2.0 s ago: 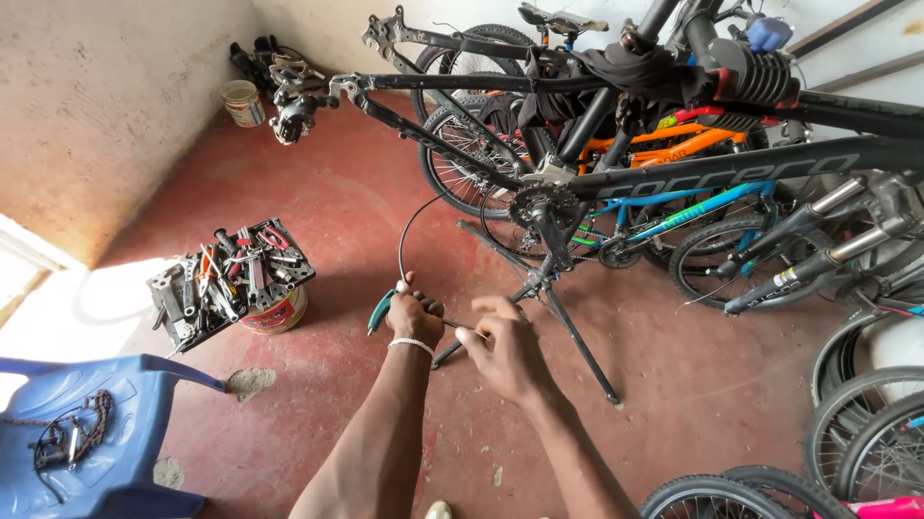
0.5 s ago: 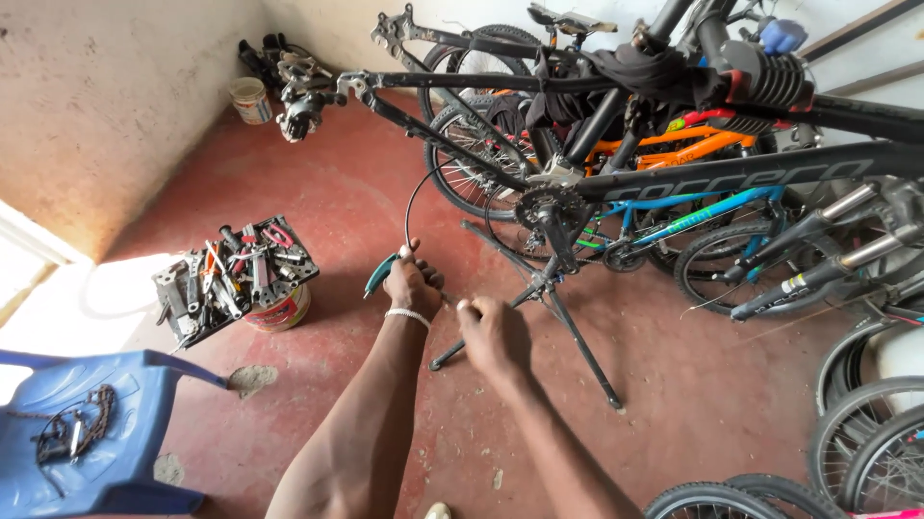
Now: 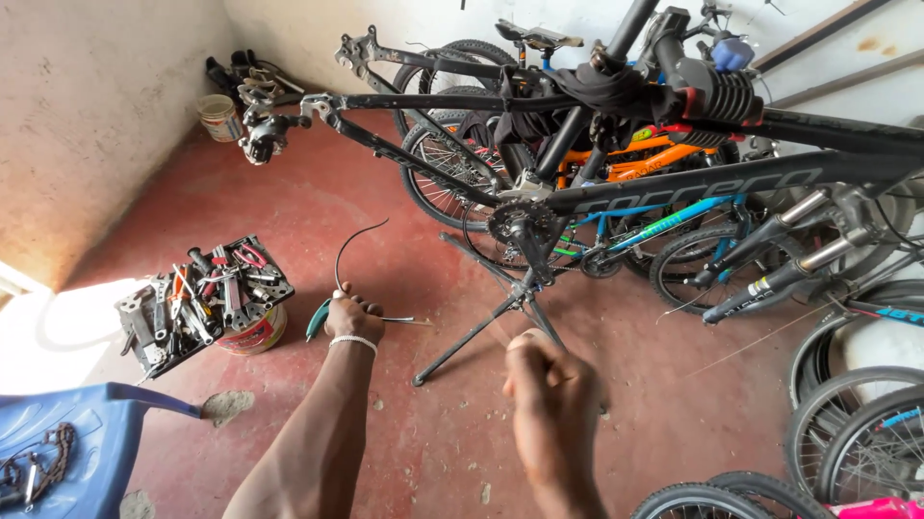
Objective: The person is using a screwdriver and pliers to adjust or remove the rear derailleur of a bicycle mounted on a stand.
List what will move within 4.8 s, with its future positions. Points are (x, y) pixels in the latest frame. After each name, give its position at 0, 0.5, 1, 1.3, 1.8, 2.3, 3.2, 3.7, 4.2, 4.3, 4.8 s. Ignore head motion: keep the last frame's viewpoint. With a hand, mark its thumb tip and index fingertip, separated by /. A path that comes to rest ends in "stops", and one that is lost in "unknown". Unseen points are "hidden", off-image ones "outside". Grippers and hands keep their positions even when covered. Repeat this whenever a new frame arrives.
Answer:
teal T-handle hex key: (321, 316) (374, 315) (411, 321) (416, 330) (432, 338) (336, 325) outside outside outside (1, 470) (154, 343)
black cable housing: (339, 257) (377, 237) (420, 255) (426, 259) (444, 269) (358, 289) (22, 396) outside outside stops
thin steel inner cable: (733, 353) (752, 340) (687, 347) (653, 351) stops
left hand: (336, 294)/(342, 285) (384, 280)/(390, 271) (423, 294)/(431, 280) (433, 302)/(440, 288) (457, 318)/(459, 311) (361, 298)/(364, 277) outside outside outside/(18, 440) (16, 431)/(38, 421) (190, 319)/(199, 320)
right hand: (509, 355)/(508, 392) (508, 308)/(524, 288) (472, 327)/(502, 299) (487, 293)/(502, 290) (489, 290)/(497, 287) (397, 308)/(381, 309) (158, 387)/(157, 391) (68, 418)/(64, 416) (15, 457)/(11, 459) (35, 452)/(25, 450) (148, 320)/(139, 323)

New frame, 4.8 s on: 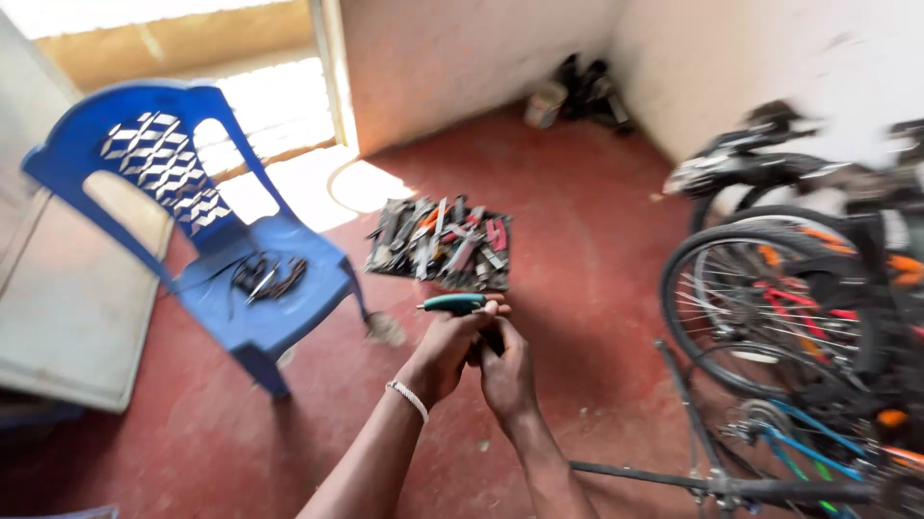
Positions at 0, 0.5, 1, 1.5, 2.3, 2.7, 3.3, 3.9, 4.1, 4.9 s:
teal T-handle hex key: (459, 303) (686, 249) (760, 294) (775, 281) (733, 256) (728, 271) (752, 269) (747, 296) (754, 267) (741, 276)
rear derailleur: (699, 173) (699, 173) (699, 173) (746, 194) (721, 195) (703, 211) (708, 241) (707, 231) stops
left hand: (497, 304)/(497, 306) (740, 291)/(722, 290) (856, 151)/(788, 125) (797, 199)/(778, 183) (760, 197)/(779, 205) (757, 217)/(766, 221) (762, 248)/(762, 253) (757, 238)/(760, 242) (755, 238)/(759, 243) (745, 231)/(758, 234)
right hand: (474, 284)/(465, 280) (700, 278)/(680, 292) (776, 282)/(746, 273) (791, 262)/(761, 256) (774, 256)/(726, 240) (758, 241)/(709, 254) (725, 254)/(761, 285) (739, 278)/(761, 296) (726, 286)/(727, 269) (721, 260)/(707, 284)

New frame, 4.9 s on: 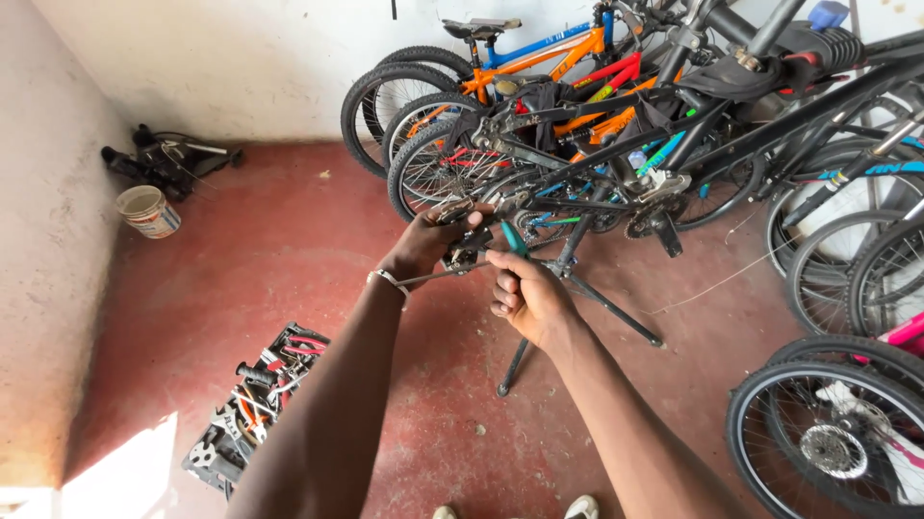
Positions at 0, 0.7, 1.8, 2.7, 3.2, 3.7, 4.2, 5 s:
teal T-handle hex key: (513, 245) (515, 257) (508, 244) (511, 244) (515, 254) (508, 239) (497, 234) (511, 238)
left hand: (478, 218)/(482, 208) (489, 217)/(485, 182) (485, 213)/(480, 202) (501, 245)/(497, 207) (497, 225)/(492, 210) stops
right hand: (493, 249)/(506, 270) (527, 274)/(471, 278) (505, 231)/(499, 239) (518, 268)/(517, 249) (542, 252)/(527, 270) (524, 236)/(523, 243) (502, 253)/(501, 235) (489, 238)/(508, 251)

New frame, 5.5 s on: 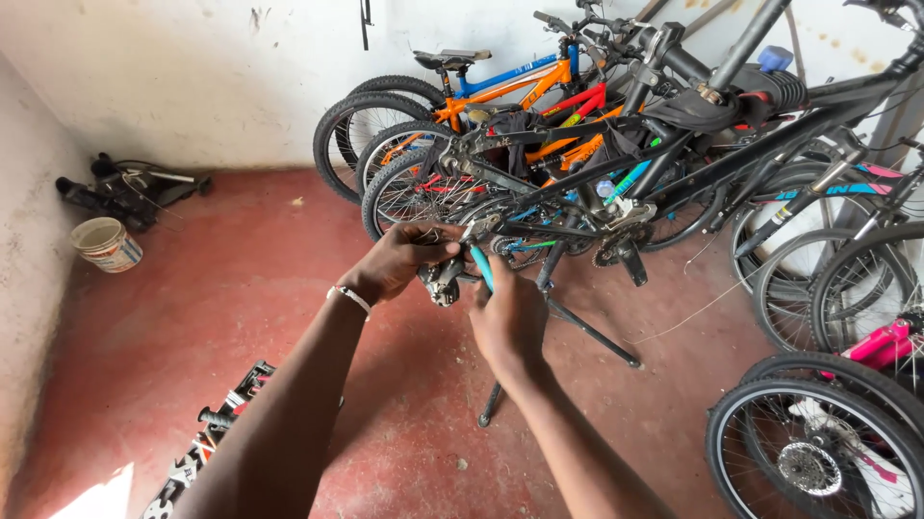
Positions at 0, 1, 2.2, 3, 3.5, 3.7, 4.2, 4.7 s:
teal T-handle hex key: (484, 270) (491, 266) (489, 273) (499, 270) (492, 264) (486, 270) (482, 290) (539, 348)
rear derailleur: (443, 274) (454, 273) stops
right hand: (485, 286)/(483, 275) (481, 278)/(482, 263) (494, 289)/(497, 282) (500, 276)/(516, 264) (493, 281)/(501, 263) (484, 295)/(474, 287) (499, 278)/(488, 301) (553, 357)/(552, 345)

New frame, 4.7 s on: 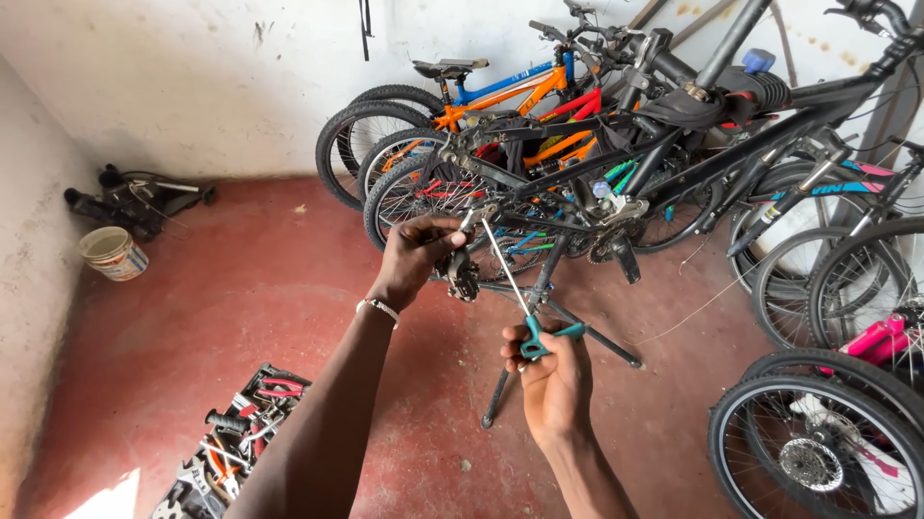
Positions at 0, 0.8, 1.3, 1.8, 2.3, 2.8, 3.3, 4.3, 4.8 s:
teal T-handle hex key: (534, 332) (515, 356) (499, 315) (499, 317) (501, 323) (507, 314) (503, 302) (485, 316) (501, 297)
rear derailleur: (456, 267) (442, 281) (450, 297) (436, 293) (427, 282) (418, 296) (415, 280) (441, 256) (453, 226)
left hand: (459, 240)/(462, 227) (426, 264)/(430, 245) (461, 296)/(439, 274) (403, 291)/(400, 253) (404, 299)/(371, 265) (324, 247)/(422, 250) (343, 212)/(393, 230) (416, 218)/(430, 202) (405, 233)/(381, 203)
right hand: (548, 340)/(547, 328) (528, 360)/(525, 344) (442, 282)/(454, 277) (480, 266)/(461, 250) (444, 312)/(459, 256) (451, 299)/(445, 256) (479, 259)/(468, 247) (475, 261)/(462, 237) (508, 241)/(483, 271)

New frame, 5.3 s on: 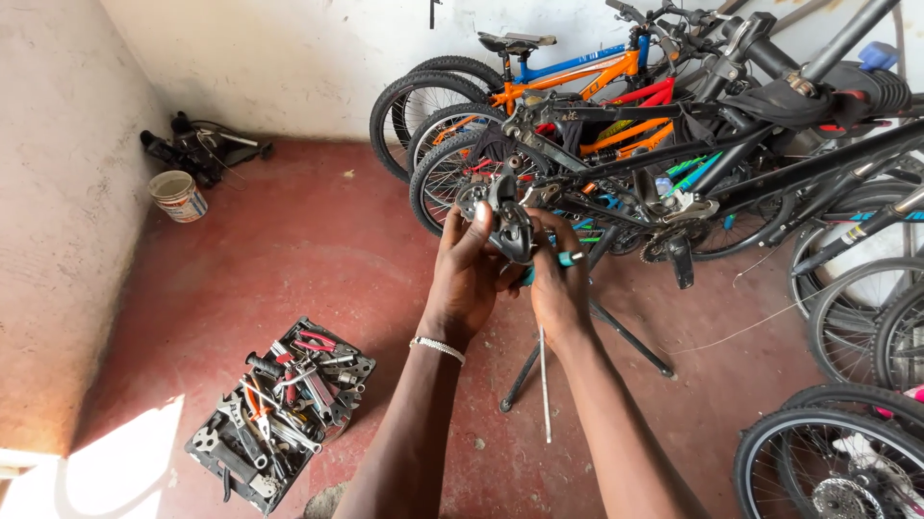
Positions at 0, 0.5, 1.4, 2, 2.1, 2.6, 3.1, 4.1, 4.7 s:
teal T-handle hex key: (540, 274) (559, 279) (547, 291) (565, 266) (541, 274) (559, 249) (558, 268) (543, 264) (538, 279)
rear derailleur: (505, 221) (493, 213) (500, 217) (484, 228) (486, 227) (499, 254) (477, 247) (482, 246) (488, 255)
left hand: (480, 209)/(484, 197) (462, 193)/(515, 188) (476, 198)/(498, 193) (434, 204)/(460, 193) (424, 201)/(468, 189) (460, 208)/(493, 211) (426, 203)/(457, 201) (436, 206)/(463, 208) (453, 198)/(481, 206)
right hand: (538, 224)/(523, 218) (510, 243)/(513, 216) (524, 240)/(529, 240) (535, 221)/(523, 233) (493, 239)/(514, 222) (526, 208)/(508, 225) (517, 223)/(511, 258) (516, 212)/(500, 228) (530, 220)/(509, 227)

